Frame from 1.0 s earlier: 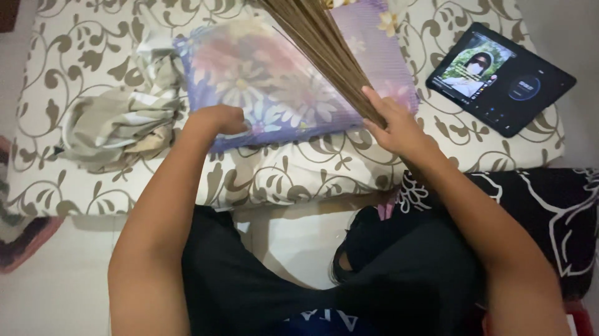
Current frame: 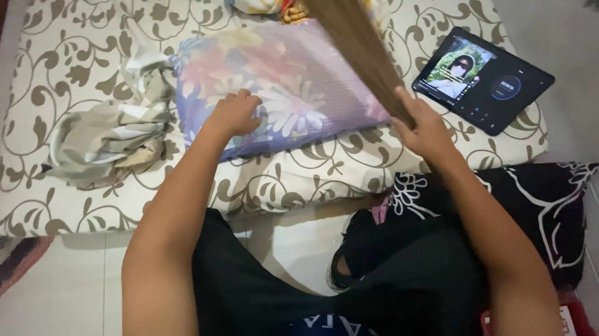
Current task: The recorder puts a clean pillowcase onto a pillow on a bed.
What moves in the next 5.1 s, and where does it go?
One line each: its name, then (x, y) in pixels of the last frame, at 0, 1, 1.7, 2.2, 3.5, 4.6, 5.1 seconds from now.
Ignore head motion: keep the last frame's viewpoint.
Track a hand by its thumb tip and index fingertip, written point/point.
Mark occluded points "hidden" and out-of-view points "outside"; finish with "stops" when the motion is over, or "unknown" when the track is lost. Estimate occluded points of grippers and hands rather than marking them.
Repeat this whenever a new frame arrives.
brown stick broom: (373, 67) (419, 73) (340, 77) (299, 101) (328, 73) (381, 67) (334, 87)
left hand: (256, 124)/(259, 103) (275, 127)/(280, 103) (273, 94)/(268, 89) (270, 125)/(281, 99) (237, 122)/(228, 104) (274, 103)/(281, 79) (252, 130)/(260, 103)
right hand: (391, 122)/(397, 87) (436, 129)/(445, 99) (371, 134)/(370, 104) (426, 106)/(431, 95) (363, 119)/(359, 81) (399, 127)/(412, 90) (427, 103)/(436, 92)

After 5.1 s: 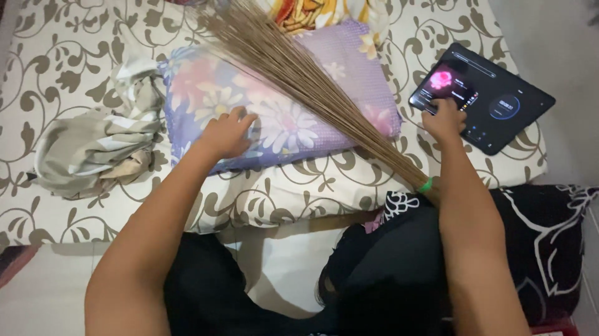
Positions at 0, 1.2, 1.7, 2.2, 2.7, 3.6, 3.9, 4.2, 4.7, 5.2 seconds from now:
brown stick broom: (328, 101) (370, 77) (292, 79) (247, 103) (346, 74) (335, 82) (297, 110) (371, 88) (445, 68) (408, 63)
left hand: (246, 145)/(254, 118) (238, 147)/(238, 128) (229, 150)/(226, 139) (225, 163)/(222, 160) (254, 139)/(254, 120) (260, 148)/(258, 127) (264, 162)/(267, 139) (264, 147)/(263, 127) (262, 146)/(262, 127) (246, 148)/(242, 113)
right hand: (422, 115)/(431, 103) (399, 128)/(399, 89) (347, 131)/(335, 95) (325, 146)/(303, 120) (378, 127)/(374, 91) (365, 132)/(360, 104) (356, 152)/(343, 129) (403, 135)/(403, 108) (447, 110)/(459, 82) (362, 126)/(380, 83)

